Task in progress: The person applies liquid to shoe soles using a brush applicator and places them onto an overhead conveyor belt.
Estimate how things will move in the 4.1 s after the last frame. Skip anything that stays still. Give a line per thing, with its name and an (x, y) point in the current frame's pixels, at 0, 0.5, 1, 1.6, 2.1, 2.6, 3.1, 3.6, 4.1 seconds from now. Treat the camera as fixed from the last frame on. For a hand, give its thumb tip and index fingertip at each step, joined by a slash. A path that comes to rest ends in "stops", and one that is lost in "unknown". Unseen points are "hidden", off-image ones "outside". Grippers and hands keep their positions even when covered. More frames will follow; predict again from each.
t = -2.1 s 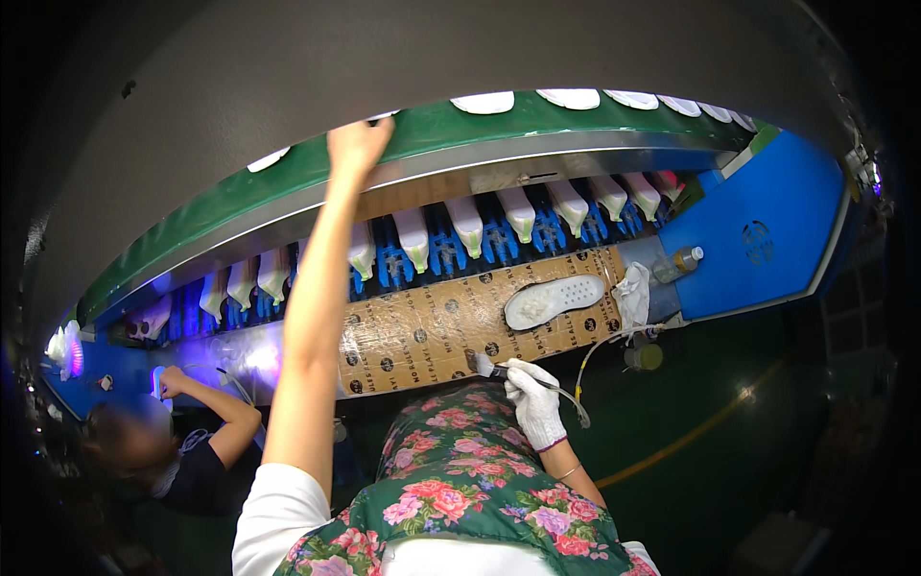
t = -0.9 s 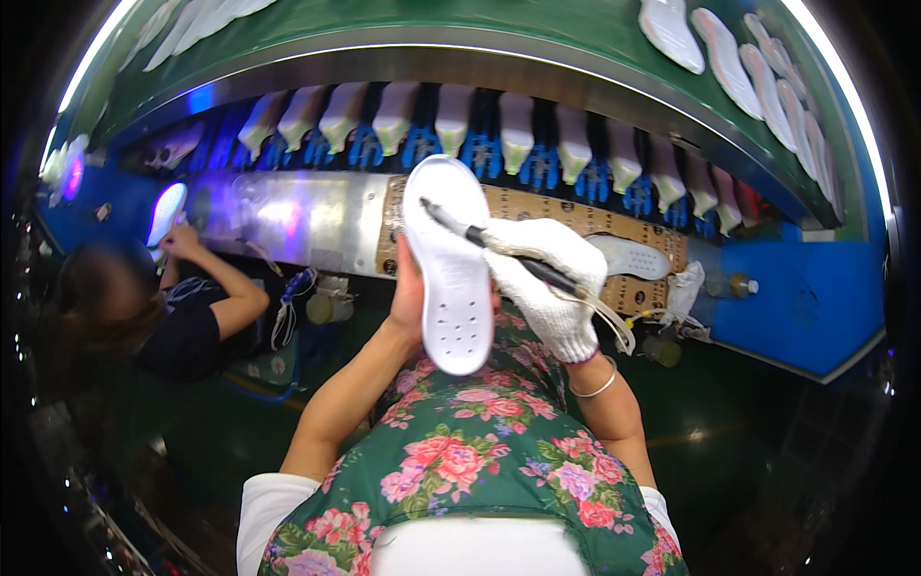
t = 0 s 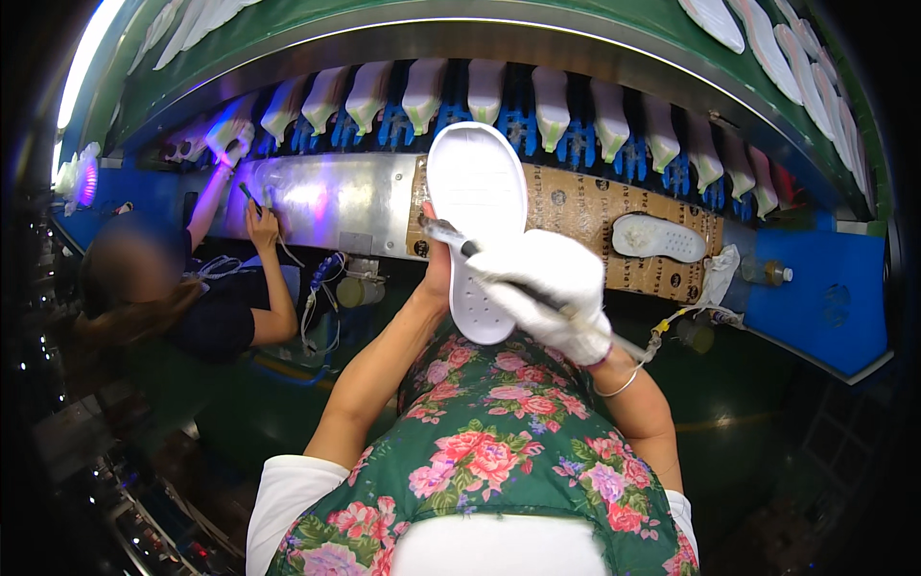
brush applicator with tube: (482, 259) (471, 241) (443, 292) (446, 297) (453, 305) (471, 274) (483, 269) (508, 262) (549, 218)
white shoe sole: (479, 228) (441, 204) (405, 177) (451, 164) (506, 205) (508, 227) (504, 207) stops
left hand: (419, 204)/(495, 188) (370, 189)/(472, 177) (343, 172)/(443, 154) (377, 130)/(489, 140) (491, 147)/(525, 183) (547, 190)/(520, 205) (545, 169)/(519, 181) (513, 143)/(518, 178) (489, 193)/(516, 187)
right hand: (496, 274)/(487, 254) (482, 283)/(467, 265) (458, 315)/(446, 302) (464, 320)/(444, 305) (472, 327)/(456, 312) (484, 303)/(474, 290) (496, 302)/(482, 286) (520, 278)/(519, 252) (546, 228)/(545, 212)

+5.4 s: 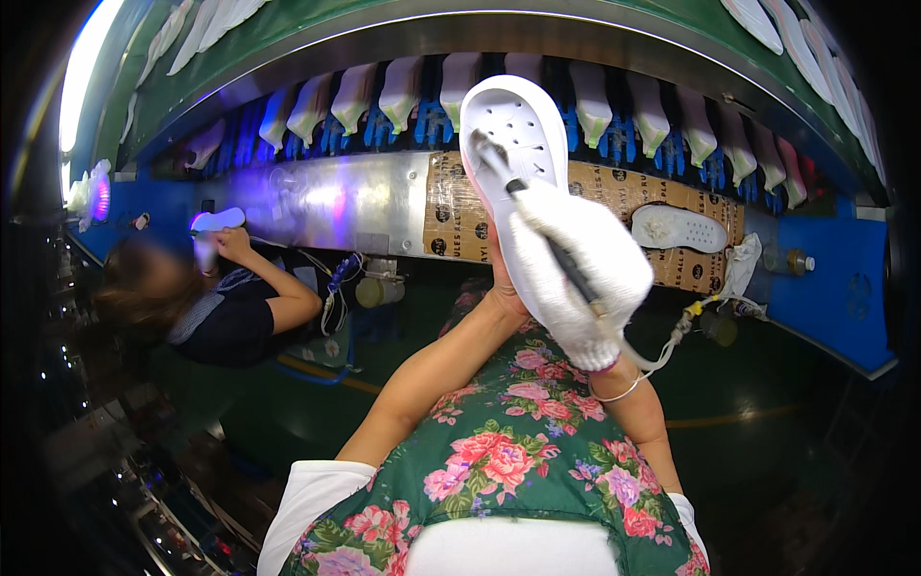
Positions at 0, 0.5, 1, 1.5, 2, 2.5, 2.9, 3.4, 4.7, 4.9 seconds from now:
brush applicator with tube: (530, 204) (513, 228) (498, 250) (515, 269) (488, 294) (507, 297) (503, 299) (517, 292) (586, 279) (585, 273)
white shoe sole: (525, 187) (495, 176) (487, 165) (466, 168) (490, 169) (547, 176) (568, 185) (539, 176) outside (729, 5)
left hand: (478, 209)/(549, 187) (445, 195)/(540, 174) (429, 181)/(532, 157) (411, 179)/(514, 156) (410, 170)/(521, 157) (424, 154)/(553, 166) (458, 141)/(563, 166) (454, 150)/(546, 170) (676, 4)/(684, 8) (690, 26)/(697, 32)
right hand: (526, 235)/(534, 201) (512, 257)/(513, 230) (507, 277)/(498, 259) (516, 294)/(508, 278) (508, 317)/(495, 304) (521, 327)/(512, 308) (517, 328)/(509, 308) (524, 308)/(521, 289) (596, 289)/(601, 274) (593, 283)/(598, 269)

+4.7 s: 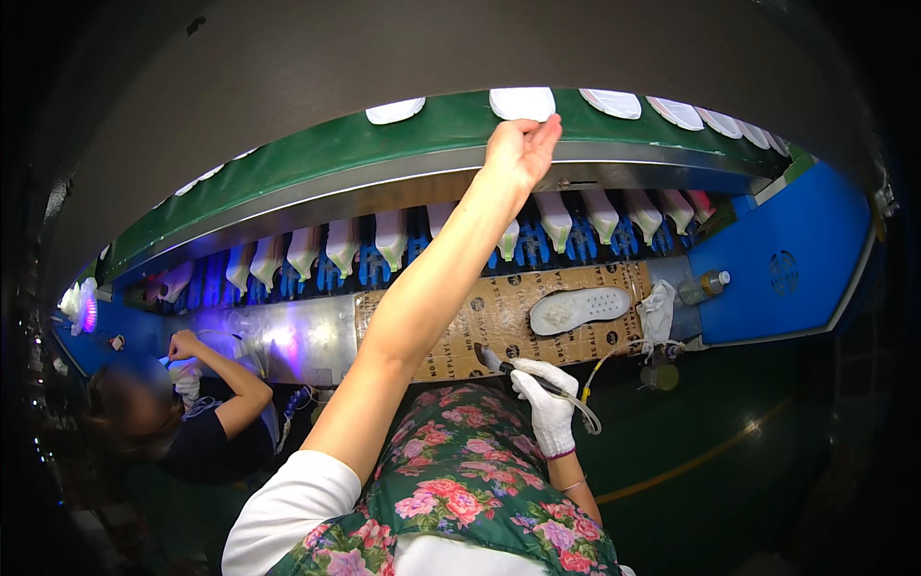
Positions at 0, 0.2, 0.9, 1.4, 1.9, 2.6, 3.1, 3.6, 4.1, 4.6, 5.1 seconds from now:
brush applicator with tube: (507, 369) (505, 364) (483, 360) (468, 350) (477, 347) (490, 357) (526, 369) (511, 358) (491, 341) (525, 308) (426, 353)
white shoe sole: (522, 102) (565, 107) stops
white shoe sole: hidden hidden hidden hidden hidden hidden hidden (317, 121) (213, 163) (306, 351) (428, 382)
white shoe sole: hidden hidden hidden hidden hidden hidden hidden (408, 100) (226, 160) (226, 160) hidden
left hand: (535, 120)/(545, 118) (539, 141)/(551, 140) (283, 119)/(271, 108) (247, 118)/(233, 112) (216, 124)/(199, 121) (388, 121)/(388, 98) (498, 98)/(518, 76) (385, 107)/(409, 78) (253, 199)/(253, 188) (241, 330)/(232, 306) (384, 362)/(441, 353)
right hand: (517, 374)/(519, 362) (514, 370)/(516, 359) (492, 361)/(492, 350) (478, 349)/(479, 341) (489, 347)/(491, 337) (500, 358)/(501, 346) (536, 372)/(536, 361) (523, 359)/(522, 347) (507, 338)/(505, 327) (545, 307)/(540, 291) (440, 362)/(435, 346)

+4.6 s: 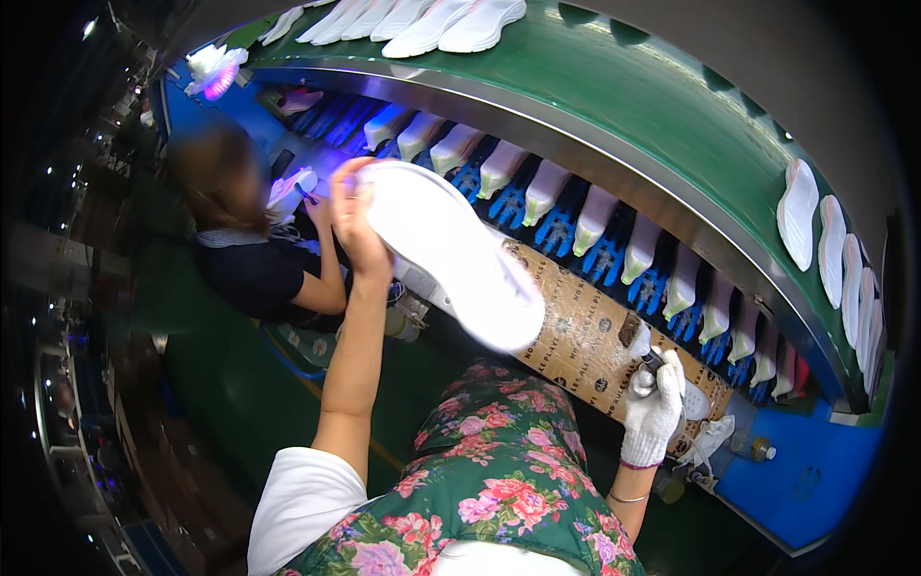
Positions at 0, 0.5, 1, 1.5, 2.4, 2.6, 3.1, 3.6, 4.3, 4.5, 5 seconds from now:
brush applicator with tube: (651, 357) (567, 339) (617, 314) (594, 315) (501, 359) (506, 349) (533, 340) (513, 350) (522, 352) (505, 362) (534, 351)
white shoe sole: (449, 256) (528, 358) (561, 342) (542, 338) (510, 275) (512, 263) (511, 253) (545, 255) (575, 306) (567, 320) (561, 323)
left hand: (396, 194)/(401, 165) (503, 313)/(554, 341) (515, 293)/(597, 325) (497, 292)/(578, 309) (461, 255)/(546, 315) (459, 239)/(551, 291) (466, 225)/(546, 279) (491, 208)/(581, 252) (568, 248)/(591, 303) (588, 277)/(579, 312) (606, 307)/(574, 313)
right hand: (666, 369)/(670, 353) (573, 357)/(579, 340) (608, 329)/(620, 308) (587, 345)/(595, 323) (503, 386)/(502, 365) (501, 377)/(500, 361) (529, 367)/(532, 349) (514, 380)/(511, 362) (524, 383)/(521, 363) (509, 392)/(505, 373) (535, 376)/(534, 363)

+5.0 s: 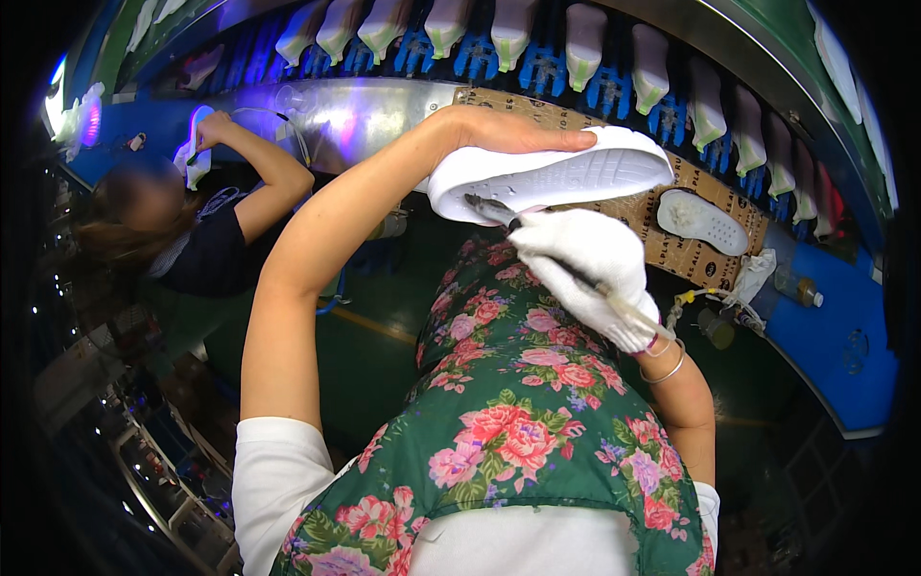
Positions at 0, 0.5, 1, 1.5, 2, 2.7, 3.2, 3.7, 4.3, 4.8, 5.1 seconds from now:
brush applicator with tube: (521, 228) (516, 241) (610, 179) (583, 214) (573, 212) (601, 174) (564, 174) (574, 187) (560, 234) stops
white shoe sole: (551, 176) (551, 162) (547, 153) (537, 178) (541, 177) (571, 168) (573, 137) (542, 119) (537, 103) (561, 107) (599, 121)
left hand: (604, 145)/(566, 156) (602, 125)/(574, 135) (511, 92)/(592, 141) (481, 152)/(527, 149) (457, 176)/(568, 153) (510, 173)/(590, 168) (499, 157)/(600, 154) (468, 123)/(580, 114) (444, 105)/(577, 97) (459, 101)/(585, 91) (464, 77)/(607, 99)
right hand: (533, 259)/(525, 245) (529, 274)/(516, 254) (623, 195)/(628, 169) (577, 228)/(577, 207) (575, 246)/(581, 226) (592, 216)/(604, 185) (564, 218)/(587, 166) (564, 220)/(574, 191) (559, 261)/(562, 239) stops

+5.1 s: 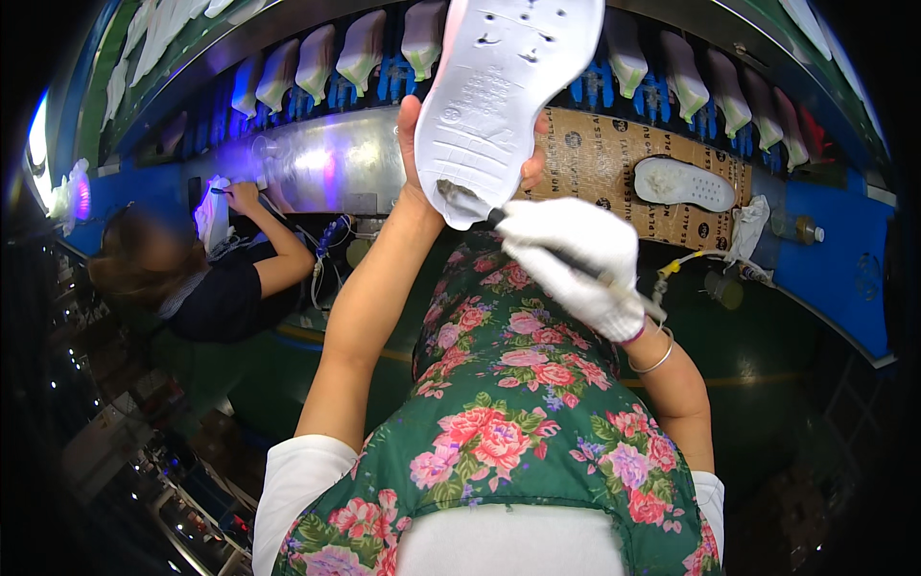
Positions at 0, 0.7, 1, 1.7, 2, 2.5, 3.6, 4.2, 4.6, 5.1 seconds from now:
brush applicator with tube: (504, 219) (500, 249) (503, 234) (603, 178) (677, 247) (590, 236) (505, 188) (486, 147) (468, 170) (484, 153)
white shoe sole: (497, 98) (569, 120) (566, 111) (564, 131) (677, 26) hidden hidden hidden hidden hidden
white shoe sole: hidden hidden hidden outside outside outside (393, 240) (456, 207) (486, 191) (435, 190)
left hand: (386, 97)/(526, 80) (431, 83)/(564, 107) (427, 76)/(561, 96) (478, 99)/(567, 122) (493, 6)/(660, 33) (734, 44)/(748, 47) (358, 138)/(388, 130) (398, 172)/(512, 162) (421, 158)/(511, 134) (368, 169)/(461, 125)
right hand: (516, 248)/(510, 227) (516, 275)/(515, 258) (517, 257)/(514, 234) (602, 202)/(608, 174) (687, 260)/(695, 240) (604, 239)/(607, 225) (532, 199)/(521, 168) (500, 166)/(498, 139) (489, 197)/(470, 179) (495, 179)/(490, 152)

